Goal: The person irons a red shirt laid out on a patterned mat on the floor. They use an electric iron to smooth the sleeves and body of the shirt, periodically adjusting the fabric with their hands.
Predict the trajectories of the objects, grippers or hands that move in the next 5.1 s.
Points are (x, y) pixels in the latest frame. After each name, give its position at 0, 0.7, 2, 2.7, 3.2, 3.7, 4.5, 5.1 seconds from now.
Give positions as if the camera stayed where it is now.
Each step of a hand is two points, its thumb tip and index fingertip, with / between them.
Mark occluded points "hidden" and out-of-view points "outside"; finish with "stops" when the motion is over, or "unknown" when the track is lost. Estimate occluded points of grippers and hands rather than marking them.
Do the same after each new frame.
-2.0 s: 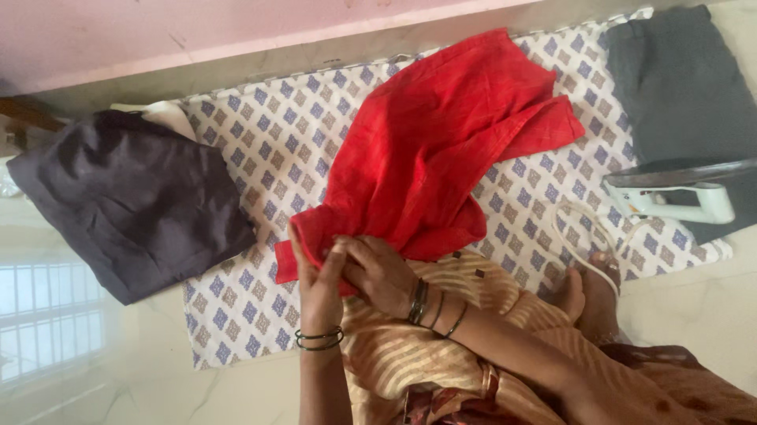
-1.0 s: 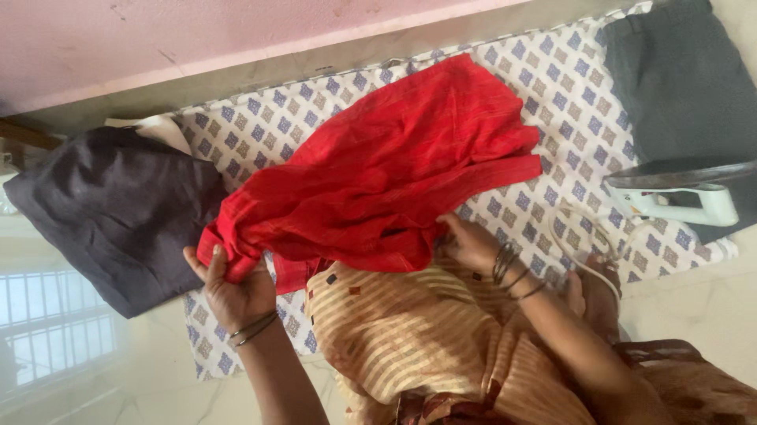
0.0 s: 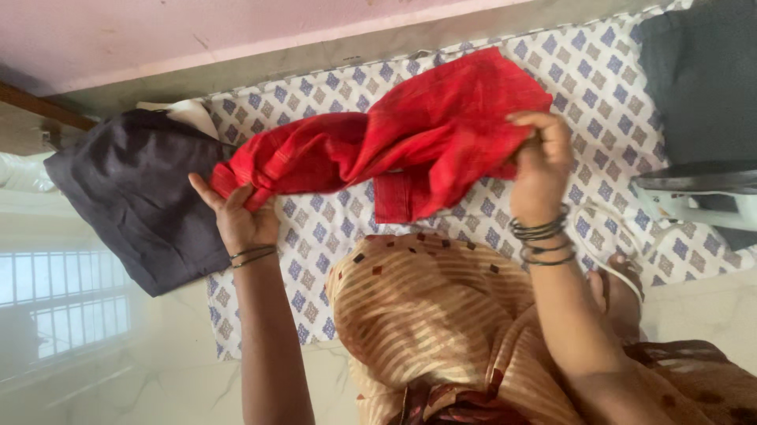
red striped shirt: (402, 139) (412, 157) (381, 178) (424, 219) (443, 205) (435, 191) (429, 160) (443, 154)
left hand: (248, 187)/(194, 173) (260, 201)/(215, 178) (248, 264)/(236, 240) (293, 156)/(292, 142) (422, 101)/(425, 120) (287, 186)/(287, 183) (293, 73)/(272, 59) (361, 96)/(357, 71)
right hand: (520, 150)/(517, 137) (469, 219)/(481, 205) (528, 173)/(516, 154) (506, 105)/(505, 82) (532, 56)/(535, 62) (586, 81)/(586, 86) (553, 31)/(553, 28) (416, 115)/(417, 83)

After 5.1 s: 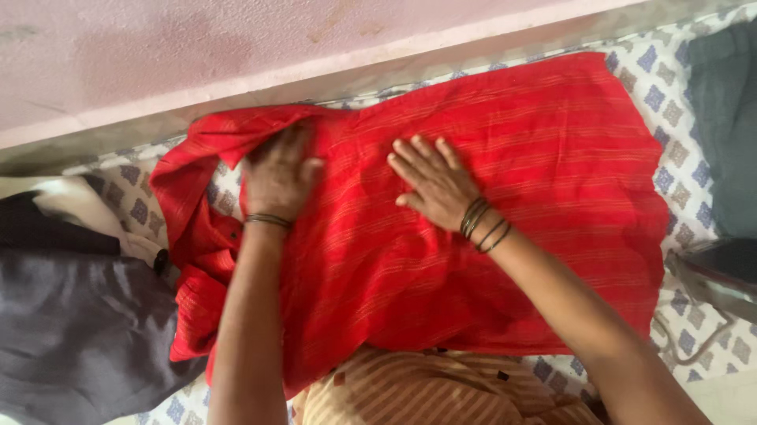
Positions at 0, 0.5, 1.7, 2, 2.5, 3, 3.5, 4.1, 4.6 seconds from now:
red striped shirt: (432, 224) (419, 209) (433, 211) (433, 211) (433, 211) (433, 211) (431, 211) (429, 214) (428, 247)
left hand: (323, 164)/(314, 131) (262, 149)/(237, 152) outside/(265, 424) outside outside (316, 330)/(311, 314) (344, 279)/(303, 256) (301, 317)/(297, 324) outside
right hand: (399, 193)/(397, 148) (541, 101)/(563, 68) (490, 229)/(501, 197) (408, 394)/(390, 359) outside/(361, 421) (457, 337)/(449, 318) (461, 318)/(459, 303) (496, 315)/(485, 309) (494, 323)/(487, 316)

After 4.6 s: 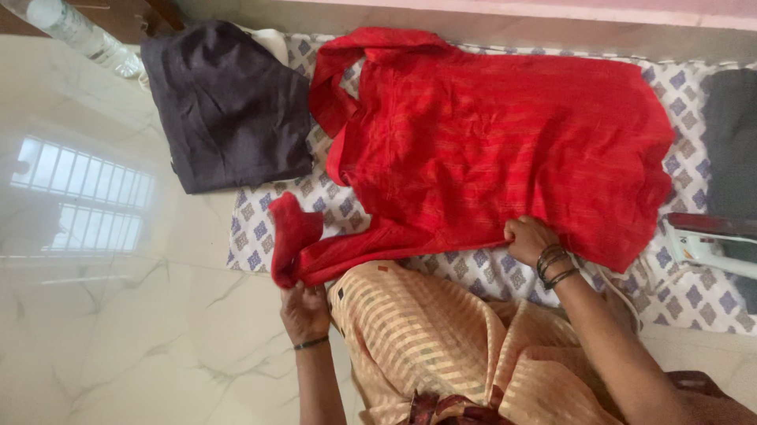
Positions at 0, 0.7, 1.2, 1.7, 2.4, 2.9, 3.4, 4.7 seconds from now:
left hand: (303, 279)/(290, 263) (374, 256)/(372, 253) (345, 286)/(348, 279) (340, 162)/(329, 157) (365, 130)/(353, 129) (334, 70)/(315, 70) (387, 112)/(375, 92) (366, 76)/(363, 75)
right hand: (517, 247)/(512, 241) (509, 245)/(508, 241) (497, 265)/(494, 256) (437, 255)/(440, 230) (440, 254)/(443, 230) (439, 254)/(442, 226) (437, 251)/(441, 223) (437, 243)/(440, 218)

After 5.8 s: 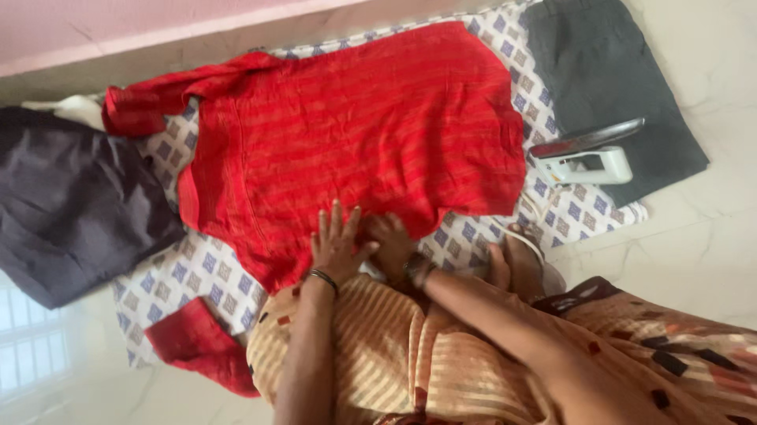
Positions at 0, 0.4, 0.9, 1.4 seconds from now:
white electric iron: (584, 155) (584, 155) (580, 149) (673, 139)
left hand: (372, 247)/(350, 207) (370, 260)/(356, 229) (440, 265)/(433, 242) (559, 269)/(573, 236)
right hand: (368, 251)/(359, 232) (538, 194)/(548, 179) (595, 162)/(608, 159) (690, 153)/(704, 155)

